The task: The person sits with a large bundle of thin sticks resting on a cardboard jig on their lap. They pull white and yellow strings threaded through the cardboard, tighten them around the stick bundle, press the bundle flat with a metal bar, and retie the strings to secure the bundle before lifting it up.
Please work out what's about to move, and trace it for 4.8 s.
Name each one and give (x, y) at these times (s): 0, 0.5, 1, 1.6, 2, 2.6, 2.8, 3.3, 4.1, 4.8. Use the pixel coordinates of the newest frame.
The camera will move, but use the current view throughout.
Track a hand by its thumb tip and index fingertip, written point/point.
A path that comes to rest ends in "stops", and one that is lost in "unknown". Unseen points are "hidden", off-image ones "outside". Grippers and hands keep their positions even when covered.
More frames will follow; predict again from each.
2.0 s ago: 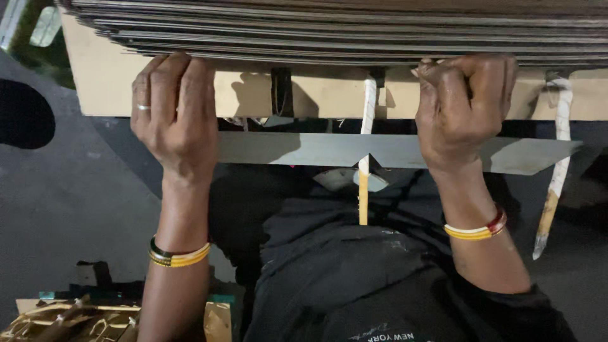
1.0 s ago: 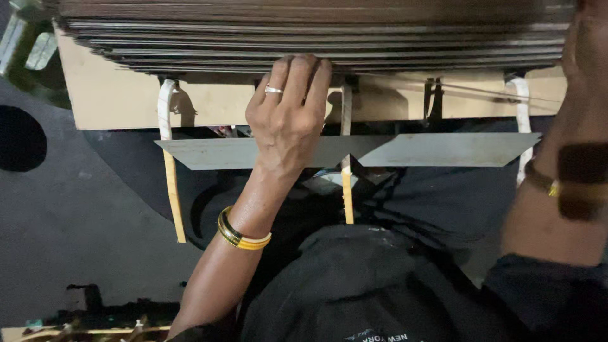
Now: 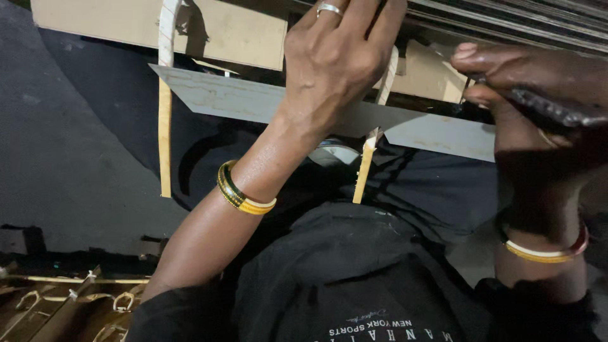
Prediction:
knife-like tool with black taped handle: (537, 103) (549, 74) (517, 112) hidden hidden hidden hidden outside stops
thin grey metal strip: (413, 36) (413, 33) (410, 32) (395, 38) (398, 32) (397, 34) hidden hidden hidden hidden
notched grey metal strip with angled ends: (376, 120) (376, 120) (376, 120) (376, 120) (376, 120) (376, 120) (376, 120) (387, 121) (460, 88) (466, 69)
left hand: (375, 14)/outside (372, 15)/outside (367, 20)/(384, 1) (367, 19)/(378, 1) (287, 30)/(305, 2) (271, 11)/outside (313, 65)/(331, 27) (342, 134)/(369, 95) (372, 85)/(367, 70) (403, 63)/(399, 48)
right hand: (502, 81)/(482, 79) (529, 67)/(522, 57) (500, 97)/(514, 94) (603, 78)/outside (603, 7)/(605, 16) (521, 73)/(508, 54) (467, 96)/(482, 72) (393, 145)/(410, 105) (597, 96)/(601, 97) outside

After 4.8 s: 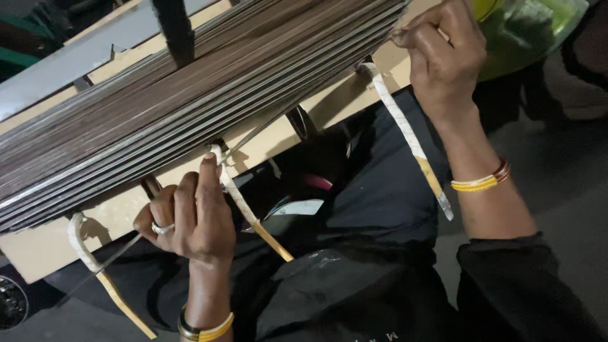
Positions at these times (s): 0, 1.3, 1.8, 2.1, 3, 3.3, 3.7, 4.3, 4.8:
knife-like tool with black taped handle: (175, 30) hidden hidden hidden (293, 144) (252, 164) (250, 129) (178, 6) (151, 64)
notched grey metal strip with angled ends: (245, 143) (209, 140) (190, 154) (188, 159) (193, 151) (197, 147) (197, 151) (184, 153) (197, 140)
left hand: (215, 162)/(203, 156) (195, 143)/(184, 153) (189, 151)/(184, 154) (196, 152)/(185, 151) (201, 155)/(192, 146) (201, 154)/(195, 144) (213, 143)/(199, 134) (201, 139)/(187, 130) (232, 141)/(206, 107)
right hand: (407, 27)/(414, 41) (403, 52)/(393, 56) (356, 4)/(350, 6) (352, 81)/(346, 80) (287, 128)/(287, 131) (250, 141)/(259, 149) (241, 113)/(250, 120) outside (142, 203)/(113, 196)

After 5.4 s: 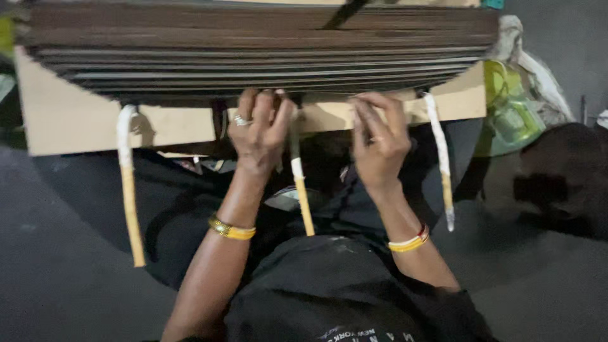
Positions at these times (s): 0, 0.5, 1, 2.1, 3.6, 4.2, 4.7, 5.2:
notched grey metal strip with angled ends: (304, 97) (306, 101) (300, 113) hidden hidden hidden hidden hidden
long notched grey metal strip: hidden hidden outside outside (302, 157) (304, 161) (299, 155) (303, 139)
shorter notched grey metal strip: hidden hidden hidden outside (301, 156) (302, 162) (298, 163) (299, 152)
left hand: (285, 94)/(287, 91) (274, 105)/(279, 100) (270, 114)/(276, 110) outside (288, 171)/(282, 135) (287, 174)/(275, 142) (281, 163)/(273, 137) (249, 138)/(251, 116)
right hand: (355, 106)/(354, 94) (383, 89)/(385, 96) (385, 101)/(383, 115) outside (313, 164)/(316, 142) (315, 162)/(319, 148) (311, 156)/(318, 141) (313, 136)/(323, 128)

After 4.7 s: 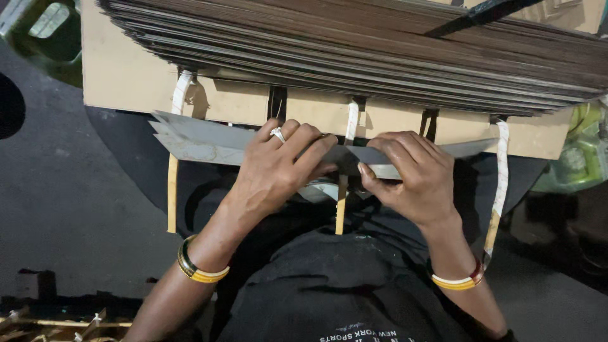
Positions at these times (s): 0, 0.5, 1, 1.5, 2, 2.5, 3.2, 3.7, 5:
long notched grey metal strip: (346, 155) (354, 140) (342, 86) (351, 84) (356, 89) (366, 94) (364, 103) (361, 100) (361, 98)
left hand: (331, 166)/(330, 138) (304, 134)/(314, 112) (157, 85)/(161, 57) (172, 95)/(170, 58) (167, 97)/(163, 58) (149, 90)/(157, 60) (331, 110)/(346, 88) (334, 110)/(345, 96) (335, 107)/(341, 99)
right hand: (362, 163)/(374, 149) (368, 141)/(381, 135) (382, 126)/(389, 119) (386, 113)/(397, 106) (381, 110)/(394, 108) (374, 102)/(392, 104) (398, 103)/(403, 109) (394, 103)/(397, 115) (525, 45)/(528, 46)

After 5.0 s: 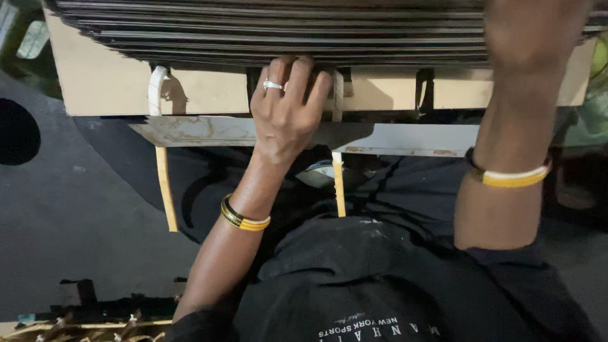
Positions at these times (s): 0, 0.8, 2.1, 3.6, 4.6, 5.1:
knife-like tool with black taped handle: hidden (456, 101) hidden outside stops
shorter notched grey metal strip: (334, 138) (334, 138) (334, 138) (368, 134) (383, 140) (389, 146)
left hand: (316, 81)/(319, 70) (316, 80)/(320, 56) (318, 74)/(319, 61) (349, 155)/(350, 117) (362, 155)/(367, 126) (374, 162)/(377, 131)
right hand: outside (474, 121)/(471, 112) (574, 71)/(589, 53) (422, 155)/(430, 112) (388, 157)/(400, 131) (396, 155)/(408, 135)

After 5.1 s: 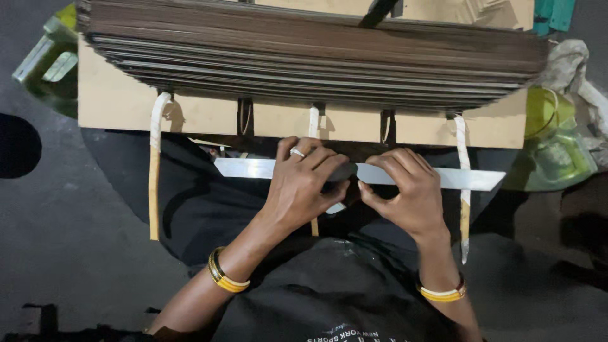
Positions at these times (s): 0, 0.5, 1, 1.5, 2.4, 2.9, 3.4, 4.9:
shorter notched grey metal strip: (355, 172) (367, 172) (289, 116) (291, 123) (281, 117) (293, 109) (301, 110) (349, 117)
left hand: (342, 185)/(344, 158) (349, 171)/(370, 140) (134, 88)/(129, 86) (150, 107)/(145, 85) (147, 116)/(146, 88) (145, 122)/(143, 93) (142, 119)/(141, 94) (386, 118)/(387, 117)
right hand: (362, 180)/(370, 163) (389, 194)/(391, 168) (339, 129)/(346, 131) (340, 138)/(348, 143) (328, 140)/(337, 143) (332, 121)/(337, 118) (334, 127)/(333, 124) (459, 122)/(468, 115)

